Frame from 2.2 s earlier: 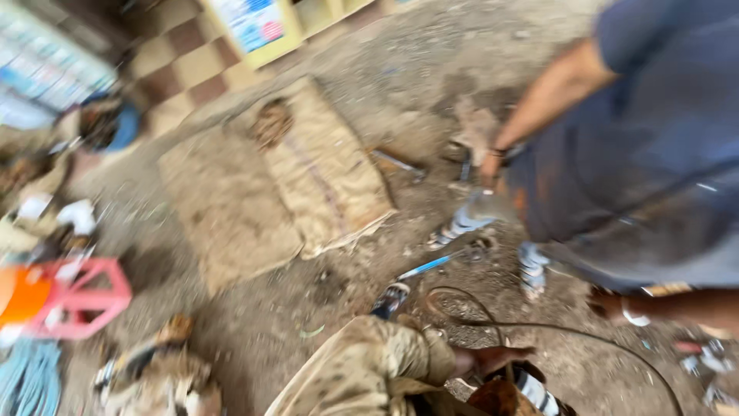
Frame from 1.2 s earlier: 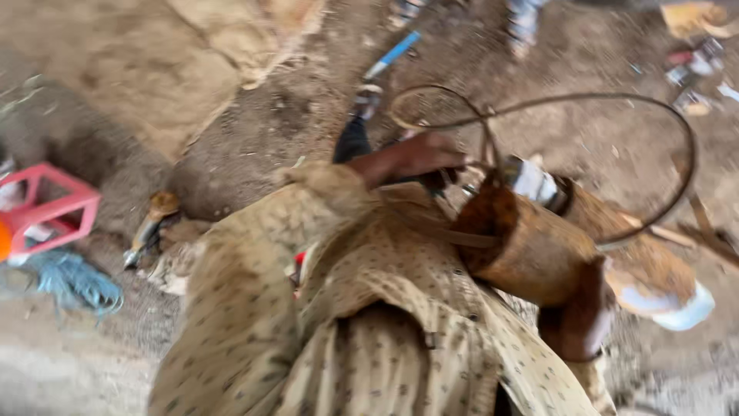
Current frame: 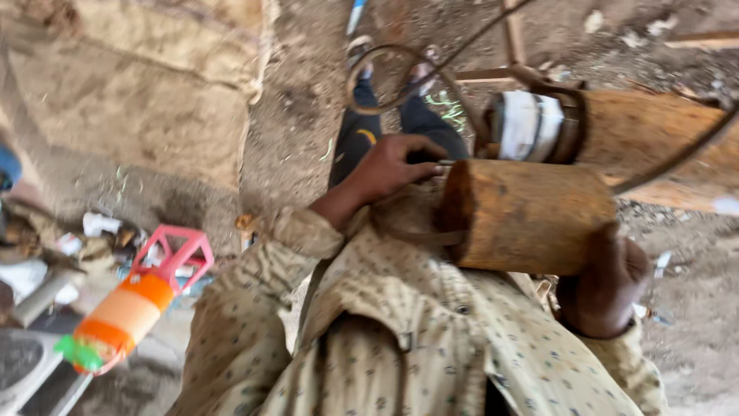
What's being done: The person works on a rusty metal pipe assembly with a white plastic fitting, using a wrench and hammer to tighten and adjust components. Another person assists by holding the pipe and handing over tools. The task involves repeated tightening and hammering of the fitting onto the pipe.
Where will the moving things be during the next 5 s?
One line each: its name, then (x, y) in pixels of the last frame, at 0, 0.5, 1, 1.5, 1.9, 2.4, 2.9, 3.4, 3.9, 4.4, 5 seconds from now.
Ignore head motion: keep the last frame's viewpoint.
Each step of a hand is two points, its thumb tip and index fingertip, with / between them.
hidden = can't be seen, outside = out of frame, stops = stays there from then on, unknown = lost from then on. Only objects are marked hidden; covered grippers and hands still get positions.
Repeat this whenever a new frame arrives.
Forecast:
short rusty metal cylinder sleeve: (529, 217) (542, 216) (536, 221) (536, 222) (536, 223) (539, 223) (536, 222) (533, 222) (533, 225) (533, 224) (501, 225)
left hand: (436, 169)/(441, 155) (446, 170)/(447, 158) (443, 172)/(442, 164) (443, 173)/(441, 164) (442, 174)/(440, 166) (442, 173)/(441, 166) (441, 171)/(441, 164) (441, 171)/(441, 166) (441, 172)/(441, 171) (438, 172)/(439, 170) (408, 170)/(410, 166)
right hand: (618, 228)/(594, 274) (642, 252)/(592, 251) (635, 256)/(586, 255) (636, 255)/(589, 267) (633, 259)/(587, 264) (636, 260)/(595, 278) (634, 254)/(591, 270) (628, 256)/(583, 259) (628, 258)/(587, 278) (625, 261)/(592, 296) (564, 250)/(532, 239)

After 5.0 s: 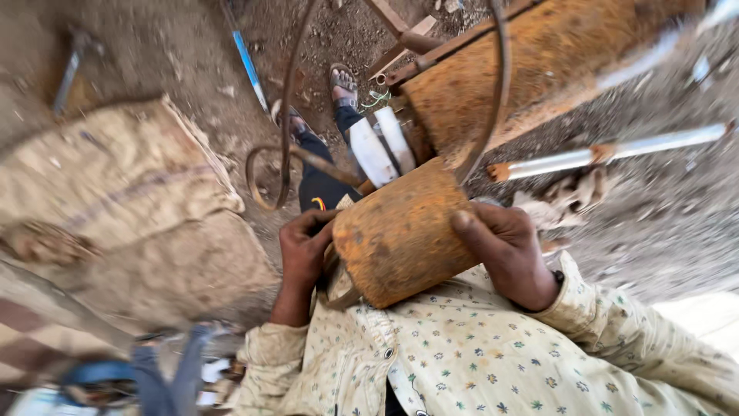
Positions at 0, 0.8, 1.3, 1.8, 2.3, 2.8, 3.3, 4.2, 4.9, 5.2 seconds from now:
short rusty metal cylinder sleeve: (406, 233) (405, 235) (411, 231) (419, 240) (423, 296) (406, 304) (422, 305) (420, 280) stops
flat silver metal strip with T-shaped end: hidden hidden hidden (356, 204) (387, 189) (386, 184) (376, 201) (361, 192) (359, 204) (365, 212)
left hand: (337, 220)/(339, 214) (322, 228)/(320, 222) (340, 218)/(340, 213) (350, 209)/(352, 205) (349, 207)/(351, 204) (349, 207)/(350, 204) (352, 215)/(353, 210) (349, 202)/(351, 195) (349, 214)/(349, 207) (351, 226)/(352, 220)
right hand: (464, 222)/(443, 224) (448, 237)/(442, 242) (480, 218)/(459, 223) (479, 225)/(451, 209) (481, 301)/(460, 293) (448, 304)/(434, 293) (448, 295)/(439, 304) (435, 270)/(439, 282) (427, 271)/(429, 270) (424, 271)/(426, 269)

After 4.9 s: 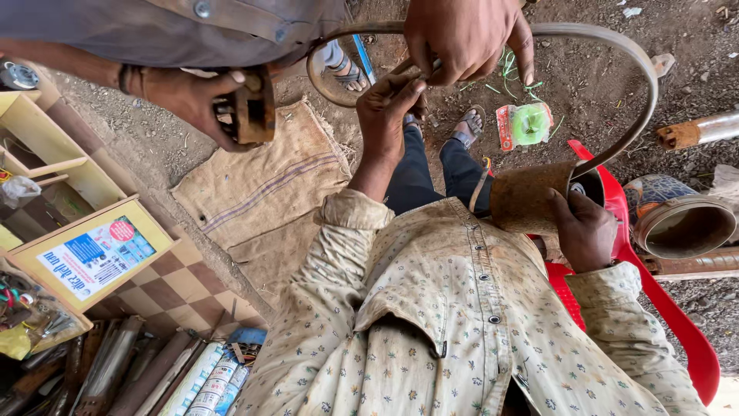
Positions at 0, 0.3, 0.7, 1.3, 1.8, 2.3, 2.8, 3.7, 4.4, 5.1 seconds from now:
short rusty metal cylinder sleeve: (531, 199) (540, 197) (547, 192) (573, 190) (582, 215) (576, 234) (561, 231) (545, 261) (545, 261) hidden
flat silver metal strip with T-shaped end: (430, 69) (436, 73) (431, 122) (426, 179) (441, 199) (431, 201) (440, 209) (412, 255) (383, 283) (351, 302)
left hand: (417, 83)/(419, 78) (419, 92)/(421, 88) (431, 108)/(432, 110) (388, 199)/(385, 192) (410, 216)/(405, 211) (402, 210)/(398, 201) (399, 214)/(395, 213) (395, 249)/(399, 245) (375, 273)/(380, 265) (277, 258)/(283, 251)
right hand: (550, 194)/(555, 198) (545, 195)/(551, 199) (550, 189)/(554, 199) (561, 190)/(564, 200) (564, 220)/(571, 228) (564, 228)/(571, 225) (557, 221)/(566, 213) (404, 267)/(411, 252) (375, 300)/(380, 293) (350, 308)/(358, 303)

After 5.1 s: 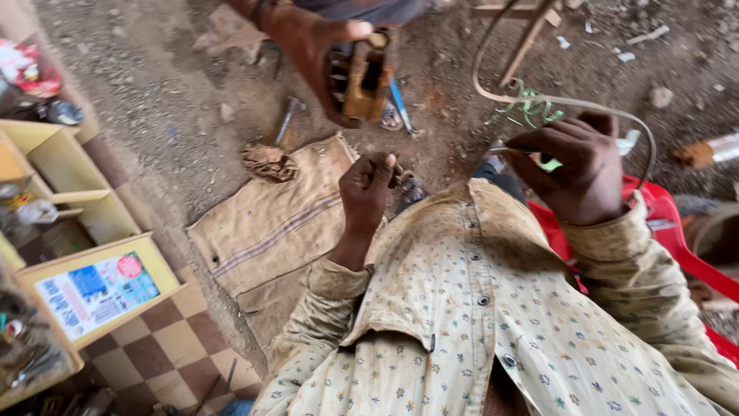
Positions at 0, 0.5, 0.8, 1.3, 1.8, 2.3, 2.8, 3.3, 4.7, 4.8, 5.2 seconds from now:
flat silver metal strip with T-shaped end: (505, 149) (487, 56) (483, 19) outside (473, 4) (478, 6) outside outside (481, 4) (481, 5) (474, 7)
rusty round pump end fitting: hidden hidden (420, 18) (425, 5) (429, 11) (429, 11) (444, 7) (442, 6) (434, 16) (432, 15) (424, 16)
left hand: (393, 159)/(397, 154) (408, 103)/(361, 78) (444, 70)/(393, 46) (456, 49)/(406, 41) (457, 56)/(417, 38) (452, 60)/(418, 42) (461, 51)/(431, 37) (458, 53)/(429, 38) (448, 63)/(422, 52) stops
right hand: (504, 155)/(512, 150) (479, 60)/(488, 62) (480, 22)/(482, 24) (474, 1)/(480, 0) (475, 3)/(482, 6) (475, 5)/(482, 5) outside outside (476, 11)/(482, 7) (474, 14)/(480, 9) (472, 14)/(475, 7)

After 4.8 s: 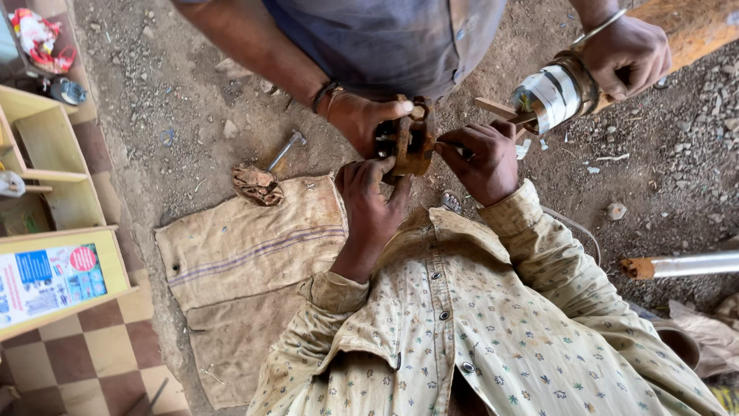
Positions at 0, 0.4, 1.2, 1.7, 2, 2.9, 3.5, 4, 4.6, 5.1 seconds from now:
flat silver metal strip with T-shaped end: (442, 142) (437, 143) hidden hidden hidden hidden outside outside outside (14, 251)
flat silver metal strip with T-shaped end: hidden hidden hidden hidden hidden outside outside outside outside (31, 238)
left hand: (412, 177)/(393, 164) (408, 176)/(390, 164) (366, 180)/(316, 167) (216, 274)/(143, 295) (60, 337)/(35, 345) outside outside outside outside (37, 244)/(47, 236)
right hand: (436, 148)/(442, 144) (434, 148)/(438, 143) (448, 122)/(446, 118) (382, 186)/(382, 180) (231, 241)/(234, 236) outside outside outside outside (3, 233)/(12, 233)

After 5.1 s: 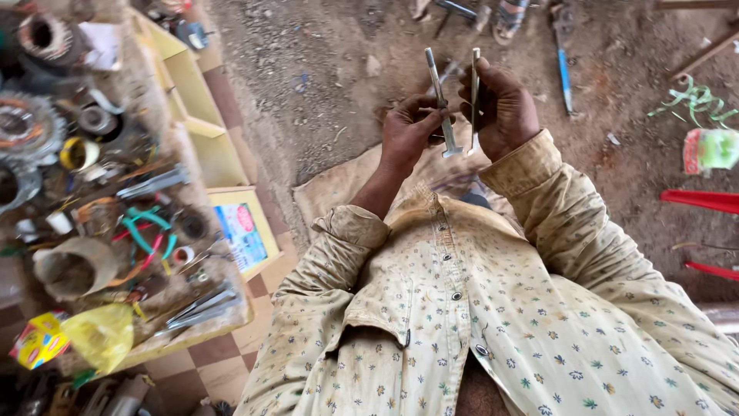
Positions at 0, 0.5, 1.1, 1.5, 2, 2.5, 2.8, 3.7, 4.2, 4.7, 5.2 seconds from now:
flat silver metal strip with T-shaped end: (475, 102) (673, 94) (722, 71) (721, 20) outside outside outside outside outside outside outside
flat silver metal strip with T-shaped end: (441, 102) (656, 97) (696, 77) (689, 36) (701, 17) outside outside outside outside stops
left hand: (443, 111)/(444, 103) (646, 106)/(644, 101) (691, 80)/(694, 71) (690, 34)/(692, 27) outside/(692, 19) outside outside outside outside stops
right hand: (486, 66)/(478, 72) (701, 59)/(684, 69) outside/(735, 48) outside outside outside outside outside outside outside outside

